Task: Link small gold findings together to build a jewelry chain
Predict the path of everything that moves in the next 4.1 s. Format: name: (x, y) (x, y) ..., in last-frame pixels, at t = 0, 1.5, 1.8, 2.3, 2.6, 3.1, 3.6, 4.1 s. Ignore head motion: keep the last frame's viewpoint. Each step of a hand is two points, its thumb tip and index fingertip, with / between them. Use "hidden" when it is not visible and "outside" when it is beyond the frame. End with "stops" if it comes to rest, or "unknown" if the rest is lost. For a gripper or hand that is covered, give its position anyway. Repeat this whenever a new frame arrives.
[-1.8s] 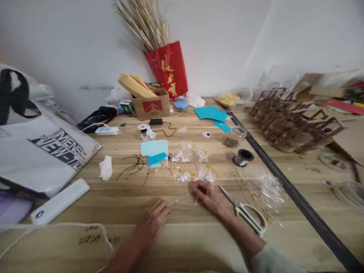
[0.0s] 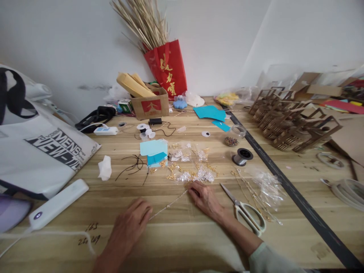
gold and white beaded chain on clear thread: (169, 205) (193, 192) (192, 190) (191, 191) stops
left hand: (149, 209)/(152, 213) (189, 188)/(191, 191) stops

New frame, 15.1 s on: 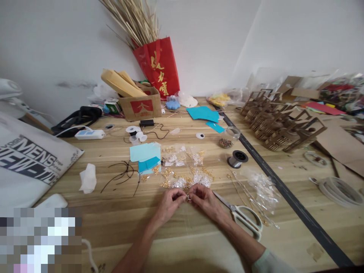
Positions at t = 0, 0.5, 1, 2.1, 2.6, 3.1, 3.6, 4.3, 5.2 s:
right hand: (188, 195)/(190, 198) (188, 195)/(190, 198) (188, 195)/(189, 199) (188, 195)/(189, 198) (188, 194)/(188, 198) (193, 195)/(189, 199) (194, 195)/(193, 196) (195, 198)/(192, 199) (188, 197)/(187, 198)

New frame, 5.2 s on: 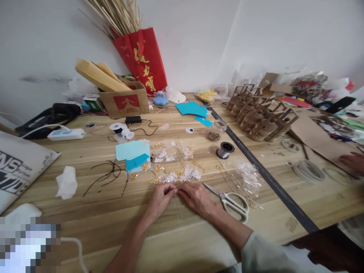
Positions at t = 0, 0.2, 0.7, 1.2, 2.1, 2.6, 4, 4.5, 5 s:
gold and white beaded chain on clear thread: (177, 190) (177, 192) (178, 193) (184, 195) stops
right hand: (179, 191)/(178, 193) (179, 191)/(177, 194) (181, 193)/(178, 194) (219, 177)/(219, 178) (224, 159)/(222, 162) (242, 149)/(240, 150) (260, 143)/(260, 147) (217, 141)/(215, 143) (198, 179)/(200, 184)

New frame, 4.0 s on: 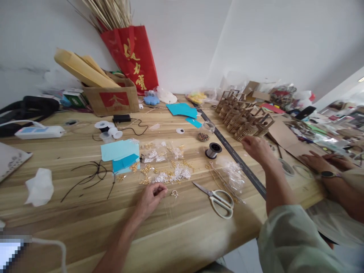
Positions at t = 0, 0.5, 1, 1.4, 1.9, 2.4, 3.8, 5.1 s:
right hand: (244, 143)/(244, 147) (206, 141)/(205, 143) (188, 177)/(190, 182) (185, 179)/(187, 183) (185, 178)/(187, 182) (169, 190)/(165, 191) (174, 197)/(170, 197) (172, 189)/(171, 190)

